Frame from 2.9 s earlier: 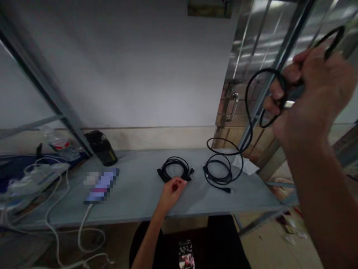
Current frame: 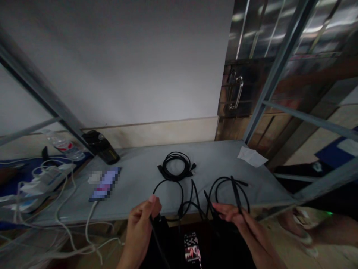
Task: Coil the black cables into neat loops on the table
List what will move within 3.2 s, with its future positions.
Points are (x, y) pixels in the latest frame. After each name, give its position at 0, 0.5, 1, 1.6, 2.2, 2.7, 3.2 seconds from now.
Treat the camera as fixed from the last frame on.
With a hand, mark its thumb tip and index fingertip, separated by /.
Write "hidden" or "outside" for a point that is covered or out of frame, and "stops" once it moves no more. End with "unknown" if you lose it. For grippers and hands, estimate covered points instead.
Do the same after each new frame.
black cable: (187, 203) (195, 202) (211, 184) (242, 134) (231, 168) (233, 174) (245, 182)
right hand: (238, 219)/(226, 221) (239, 213)/(227, 217) (253, 155)/(242, 159) (287, 120)/(266, 124) (253, 161)/(241, 169) (275, 171)/(268, 183) (237, 187)/(243, 188)

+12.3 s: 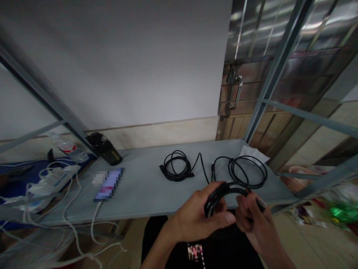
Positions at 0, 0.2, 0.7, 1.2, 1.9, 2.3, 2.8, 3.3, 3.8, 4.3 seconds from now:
black cable: (229, 196) (238, 209) (254, 209) (179, 161) (176, 166) stops
left hand: (232, 210)/(235, 195) (215, 179)/(222, 173) (173, 166)/(173, 164) (170, 171)/(171, 162) (157, 165)/(159, 163) (182, 181)/(178, 165) (180, 177)/(176, 172) (176, 172)/(173, 164) (170, 170)/(167, 162) (167, 168)/(165, 162)
right hand: (248, 193)/(248, 212) (264, 196)/(261, 215) (281, 194)/(276, 213) (194, 144)/(197, 158) (183, 155)/(185, 156) (183, 154)/(185, 153) (184, 154)/(183, 155) (186, 152)/(185, 153) (193, 149)/(192, 152) (189, 154)/(189, 157)

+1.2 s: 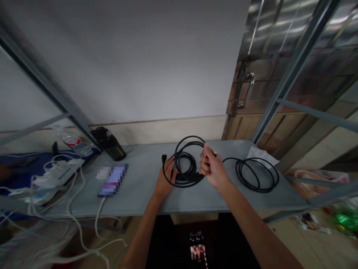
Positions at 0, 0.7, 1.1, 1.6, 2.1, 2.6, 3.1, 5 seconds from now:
black cable: (187, 161) (181, 165) stops
black cable: (256, 174) (256, 174) (256, 174) (256, 174) (256, 174) (256, 174) (256, 174) (231, 187)
left hand: (175, 169)/(176, 160) (162, 163)/(164, 161) (188, 181)/(184, 164) (186, 176)/(181, 171) (181, 171)/(178, 162) (175, 168)/(173, 160) (172, 167)/(170, 160) (219, 218)/(221, 207)
right hand: (205, 144)/(206, 158) (189, 154)/(190, 154) (189, 153)/(190, 151) (189, 153)/(189, 153) (192, 151)/(191, 151) (199, 148)/(198, 151) (197, 153)/(196, 157) unknown

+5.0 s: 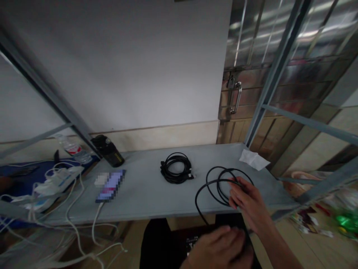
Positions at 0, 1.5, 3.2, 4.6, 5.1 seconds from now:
black cable: (223, 188) (191, 199) (192, 196) (213, 216) (200, 206)
left hand: (210, 218)/(211, 207) (166, 215)/(176, 207) (140, 188)/(150, 191) (198, 198)/(208, 196) (192, 188)/(192, 188)

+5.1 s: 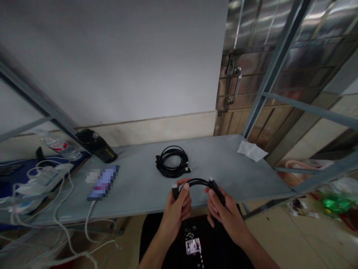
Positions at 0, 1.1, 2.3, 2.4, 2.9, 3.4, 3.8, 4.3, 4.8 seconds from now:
black cable: (198, 202) (172, 157) (177, 158) stops
left hand: (190, 184)/(190, 183) (164, 157)/(159, 148) (154, 148)/(159, 149) (152, 148)/(156, 149) (150, 150)/(154, 150) (152, 149)/(156, 150) stops
right hand: (210, 190)/(206, 195) (178, 154)/(178, 152) (192, 139)/(192, 146) (195, 137)/(196, 148) (196, 136)/(200, 150) (195, 136)/(199, 150) (195, 137)/(198, 150) (193, 138)/(197, 151) (167, 174)/(173, 166)

